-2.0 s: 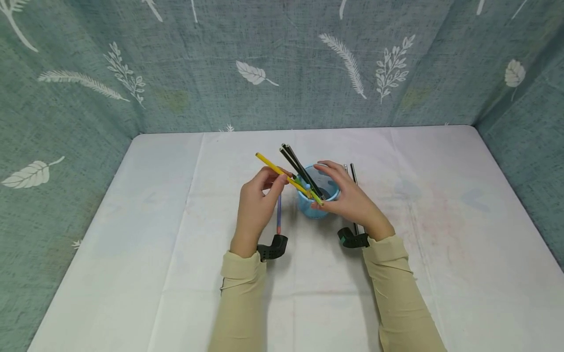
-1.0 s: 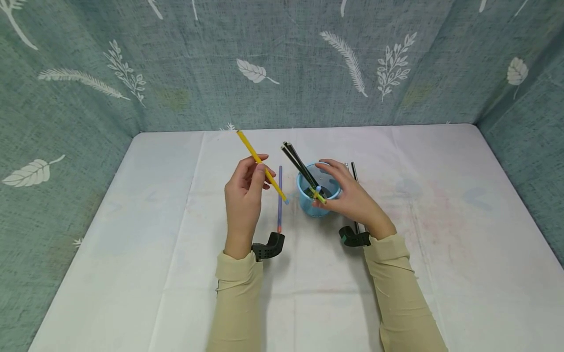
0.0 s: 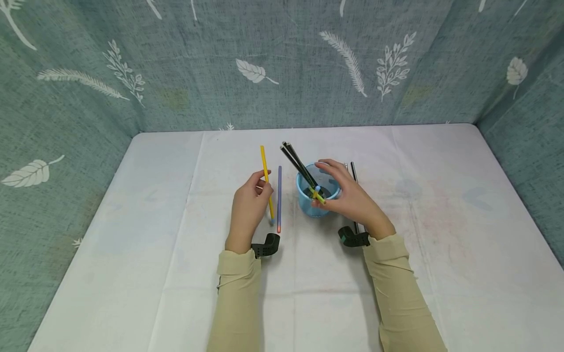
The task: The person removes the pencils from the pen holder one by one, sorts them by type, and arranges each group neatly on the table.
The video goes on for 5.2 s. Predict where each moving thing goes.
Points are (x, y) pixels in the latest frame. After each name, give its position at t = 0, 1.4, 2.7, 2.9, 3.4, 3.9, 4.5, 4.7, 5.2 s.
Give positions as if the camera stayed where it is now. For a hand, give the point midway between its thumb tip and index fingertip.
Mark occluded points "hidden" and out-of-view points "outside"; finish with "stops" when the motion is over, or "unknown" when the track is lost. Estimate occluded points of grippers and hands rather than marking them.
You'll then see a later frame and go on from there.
yellow pencil with blue cap: (268, 186) (276, 201) (282, 189) stops
left hand: (259, 178) (264, 187) (271, 178) (278, 178) (293, 186) (302, 186) stops
right hand: (303, 182) (303, 182) (303, 183) (303, 182) (303, 182) (302, 183) (304, 183) (306, 183) (315, 177)

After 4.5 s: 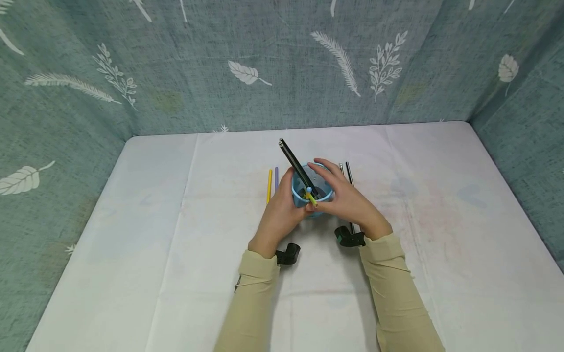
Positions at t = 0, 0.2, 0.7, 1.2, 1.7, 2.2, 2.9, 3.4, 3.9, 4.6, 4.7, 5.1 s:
black striped pencil: (300, 166) (300, 166) (300, 166) (300, 166) (301, 165) (305, 174) (322, 166) (348, 155) (371, 150) (383, 155) (382, 157) (375, 167)
left hand: (296, 185) (295, 186) (297, 185) (298, 185) (298, 186) (303, 189) stops
right hand: (298, 184) (300, 184) (308, 178) (308, 167) (295, 173) (295, 176) (307, 175) (325, 164) (347, 153) (360, 154) (361, 156) (359, 163)

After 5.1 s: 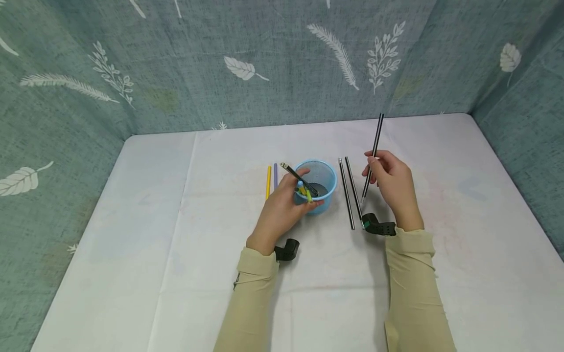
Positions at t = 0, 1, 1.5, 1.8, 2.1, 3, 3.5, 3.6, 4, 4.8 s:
black striped pencil: (372, 160) (367, 178) (363, 184) (360, 187) (358, 191) (351, 172) stops
right hand: (358, 158) (352, 170) (349, 180) (348, 182) (348, 181) (343, 166) (327, 163) (323, 163) (313, 167) (297, 180)

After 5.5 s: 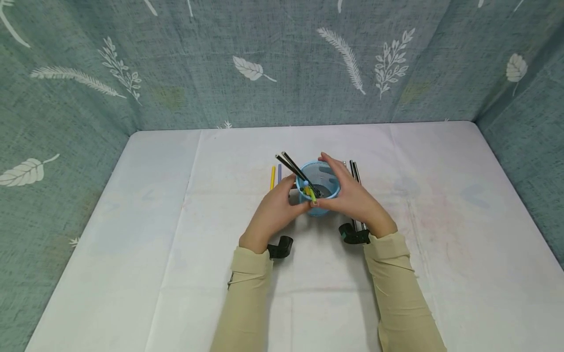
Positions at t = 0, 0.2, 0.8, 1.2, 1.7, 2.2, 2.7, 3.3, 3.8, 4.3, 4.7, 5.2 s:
green pencil with black tip: (308, 191) (308, 191) (308, 191) (307, 188) (306, 188) (302, 186) (288, 175) (264, 171) (264, 176) (262, 183) (263, 189) (264, 194)
left hand: (298, 188) (292, 187) (290, 192) (296, 190) (297, 192) (290, 187) (275, 171) (256, 162) (258, 163) (255, 166) (255, 175) (254, 181)

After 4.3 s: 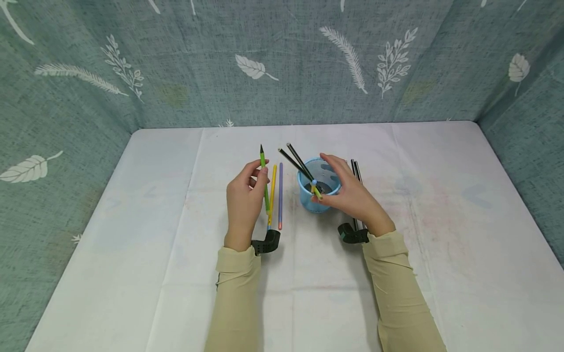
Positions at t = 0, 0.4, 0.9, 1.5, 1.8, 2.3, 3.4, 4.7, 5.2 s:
green pencil with black tip: (265, 181) (265, 187) (266, 192) stops
left hand: (257, 165) (257, 173) (255, 179) (258, 184) (259, 185) (260, 180) (286, 182) (302, 182) (303, 183)

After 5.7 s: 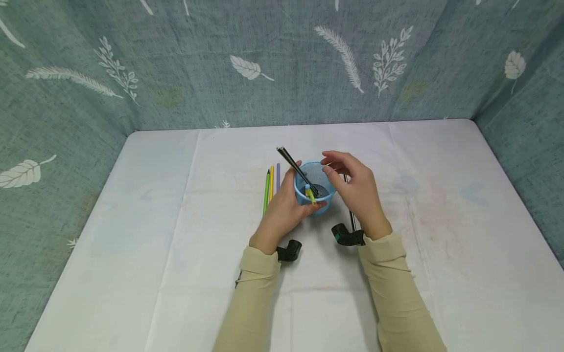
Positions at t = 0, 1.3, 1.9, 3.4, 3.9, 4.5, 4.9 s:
black striped pencil: (300, 170) (300, 174) (321, 171) (404, 146) (397, 158) (379, 175) (377, 176)
right hand: (314, 161) (290, 182) (302, 172) (389, 138) (381, 149) (365, 162) (362, 166)

